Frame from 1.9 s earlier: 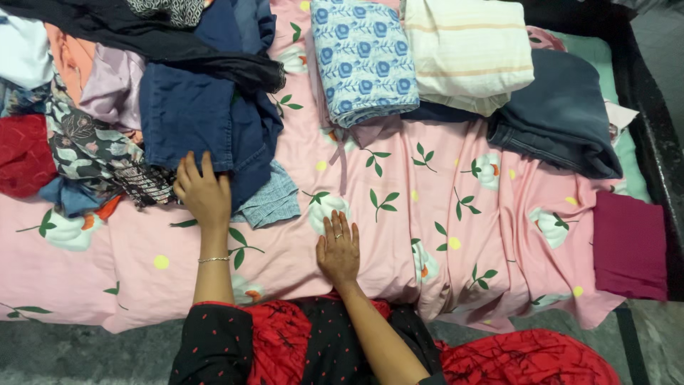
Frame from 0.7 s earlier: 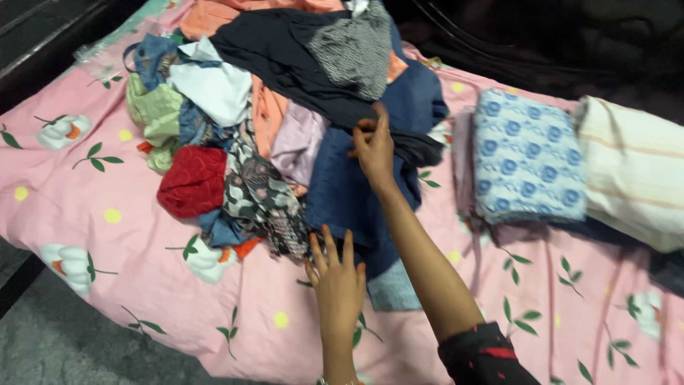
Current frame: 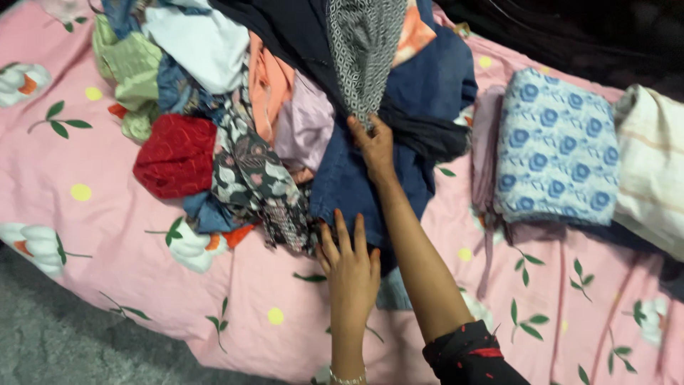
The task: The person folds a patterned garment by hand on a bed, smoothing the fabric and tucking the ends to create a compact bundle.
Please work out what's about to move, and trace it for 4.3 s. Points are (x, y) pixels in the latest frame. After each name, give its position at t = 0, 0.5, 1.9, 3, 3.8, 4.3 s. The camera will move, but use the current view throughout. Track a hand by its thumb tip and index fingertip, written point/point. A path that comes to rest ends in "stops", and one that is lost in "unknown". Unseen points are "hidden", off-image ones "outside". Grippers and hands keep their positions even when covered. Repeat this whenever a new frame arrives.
black-and-white patterned garment with dark sleeves: (353, 53) (378, 161) outside outside outside outside
left hand: (377, 251)/(358, 216) (366, 249)/(349, 214) (461, 338)/(455, 313) outside (512, 368)/(515, 349) outside
right hand: (350, 120)/(353, 128) (366, 268)/(372, 261) outside outside outside outside

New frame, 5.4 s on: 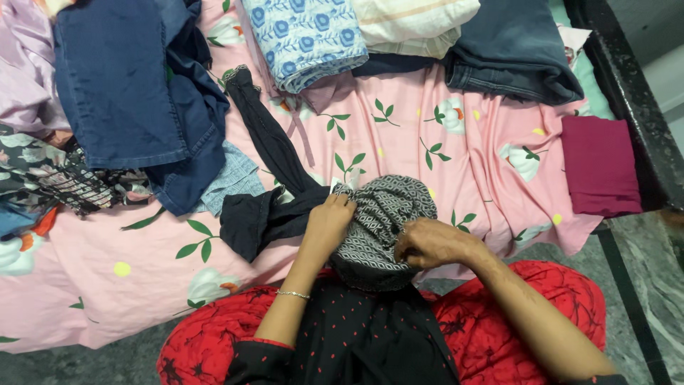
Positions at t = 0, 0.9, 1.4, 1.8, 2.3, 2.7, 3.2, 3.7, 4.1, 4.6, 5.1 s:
black-and-white patterned garment with dark sleeves: (369, 227) (356, 216) (364, 217) (357, 217) (361, 218) (389, 180) (417, 172) (402, 185) (391, 164) (368, 184) (352, 184)
left hand: (357, 224)/(353, 208) (331, 200)/(353, 175) (338, 235)/(347, 235) (343, 258)/(349, 258) (321, 195)/(325, 176) (307, 201)/(298, 183) (227, 184)/(215, 168) (349, 219)/(350, 189) (295, 189)/(303, 159) (254, 198)/(240, 150) (328, 180)/(309, 168)
right hand: (410, 261)/(397, 258) (390, 218)/(382, 194) (387, 212)/(374, 197) (372, 228)/(361, 204) (377, 192)/(379, 187) (490, 137)/(481, 143) (573, 132)/(550, 126) (502, 129)/(498, 132) (567, 129)/(558, 136) (527, 132)/(519, 135) (438, 162)/(431, 163)

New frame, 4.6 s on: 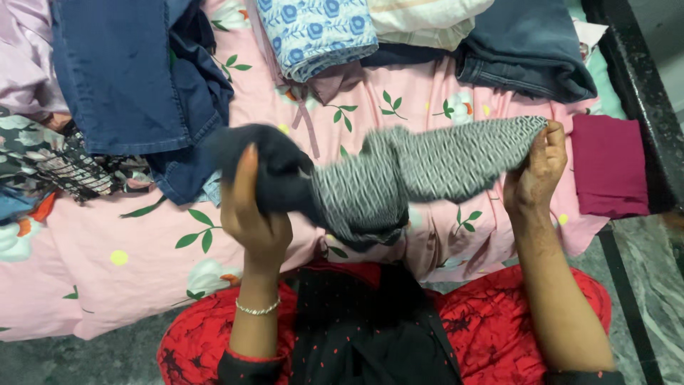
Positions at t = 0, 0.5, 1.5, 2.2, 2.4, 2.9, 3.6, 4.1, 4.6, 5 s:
black-and-white patterned garment with dark sleeves: (379, 180) (362, 179) (302, 187) (304, 185) (327, 186) (298, 185) (308, 174) (315, 174) (322, 190) (320, 189)
left hand: (266, 189)/(255, 140) (337, 174)/(318, 162) (385, 204)/(378, 187) (363, 206)/(365, 198) (321, 181)/(317, 179) (347, 197)/(360, 188) (333, 231)/(339, 223) (323, 216)/(327, 209) (382, 274)/(386, 264) (385, 257)/(387, 250)
right hand: (542, 132)/(533, 135) (450, 159)/(443, 161) (424, 188)/(420, 191) (443, 169)/(439, 173) (447, 157)/(444, 163) (390, 205)/(377, 192) (367, 189)/(381, 173) (366, 201)/(363, 187) (354, 204)/(349, 194) (360, 202)/(352, 195)

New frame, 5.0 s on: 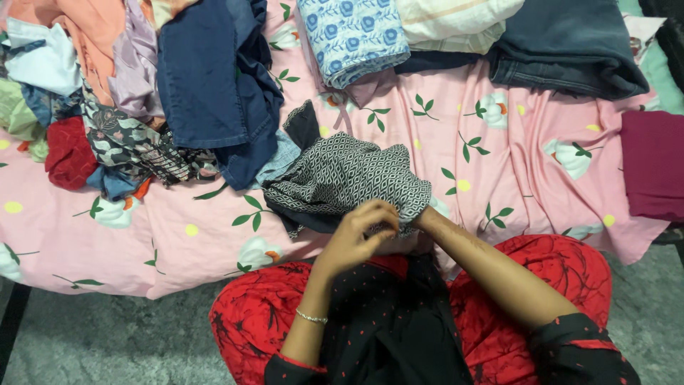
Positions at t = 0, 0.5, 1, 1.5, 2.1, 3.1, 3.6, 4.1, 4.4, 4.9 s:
black-and-white patterned garment with dark sleeves: (342, 180) (357, 187) (317, 174) (305, 184) (300, 186) (311, 190) (319, 189) (325, 184) (336, 184) (304, 189)
left hand: (390, 235)/(392, 228) (295, 181)/(292, 174) (220, 187)/(209, 176) (382, 199)/(379, 199) (352, 182)/(355, 186) (394, 213)/(392, 206) (399, 221)/(398, 215) (258, 182)/(249, 156) (264, 184)/(247, 180) (240, 158)/(192, 149)
right hand: (383, 197)/(376, 190) (403, 180)/(392, 172) (478, 116)/(484, 102) (386, 229)/(375, 225) (399, 220)/(394, 207) (409, 223)/(411, 225) (402, 212)/(403, 206) (411, 194)/(396, 177) (445, 186)/(437, 178) (459, 151)/(460, 145)

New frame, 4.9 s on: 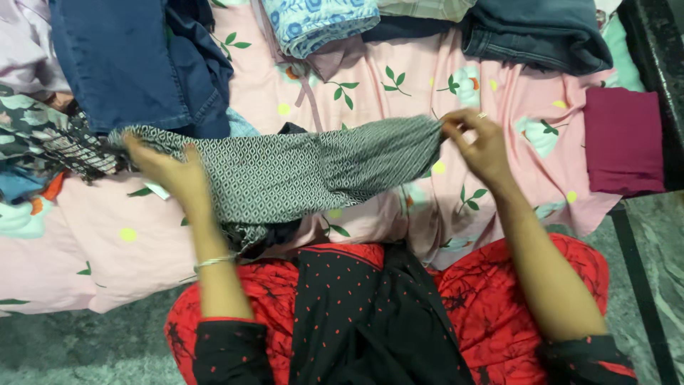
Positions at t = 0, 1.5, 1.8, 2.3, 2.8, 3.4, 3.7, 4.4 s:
black-and-white patterned garment with dark sleeves: (273, 176) (251, 182) (248, 183) (250, 183) (250, 185) (251, 184) (252, 183) (261, 159)
left hand: (189, 140)/(122, 131) (384, 186)/(380, 180) (388, 186)/(380, 186) (387, 185)/(378, 181) (386, 184)/(379, 185) (401, 195)/(395, 194) (408, 201)/(402, 199) (211, 165)/(212, 139)
right hand: (446, 128)/(446, 122) (397, 179)/(400, 160) (392, 207)/(392, 208) (381, 240)/(381, 238) (376, 240)/(368, 233) (381, 242)/(375, 238) (373, 226)/(369, 217) (540, 94)/(537, 91)

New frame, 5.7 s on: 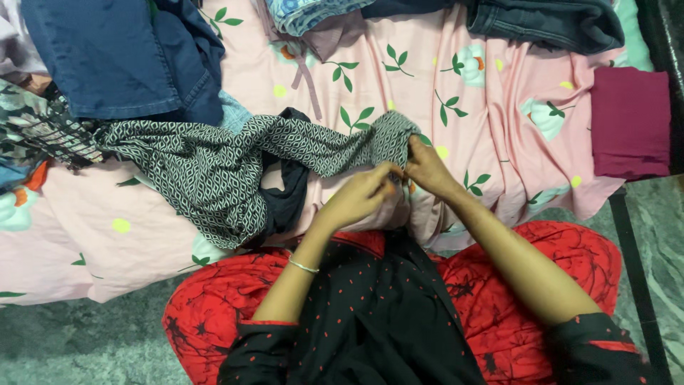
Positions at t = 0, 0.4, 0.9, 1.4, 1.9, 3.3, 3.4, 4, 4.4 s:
black-and-white patterned garment with dark sleeves: (235, 169) (239, 167) (244, 166) (255, 164) (241, 162) (241, 171) (242, 172) (241, 173) (247, 170)
left hand: (395, 192)/(401, 176) (387, 185)/(379, 180) (389, 193)/(392, 187) (319, 169)/(324, 141) (270, 159)/(272, 129) (346, 170)/(345, 157) (345, 167)/(344, 157) (342, 156)/(347, 150) (386, 183)/(382, 141)
right hand: (397, 164)/(405, 155) (388, 186)/(384, 175) (409, 175)/(400, 173) (457, 148)/(458, 114) (485, 163)/(481, 113) (388, 185)/(400, 173) (395, 180)/(398, 168) (395, 192)/(393, 186) (457, 136)/(450, 101)

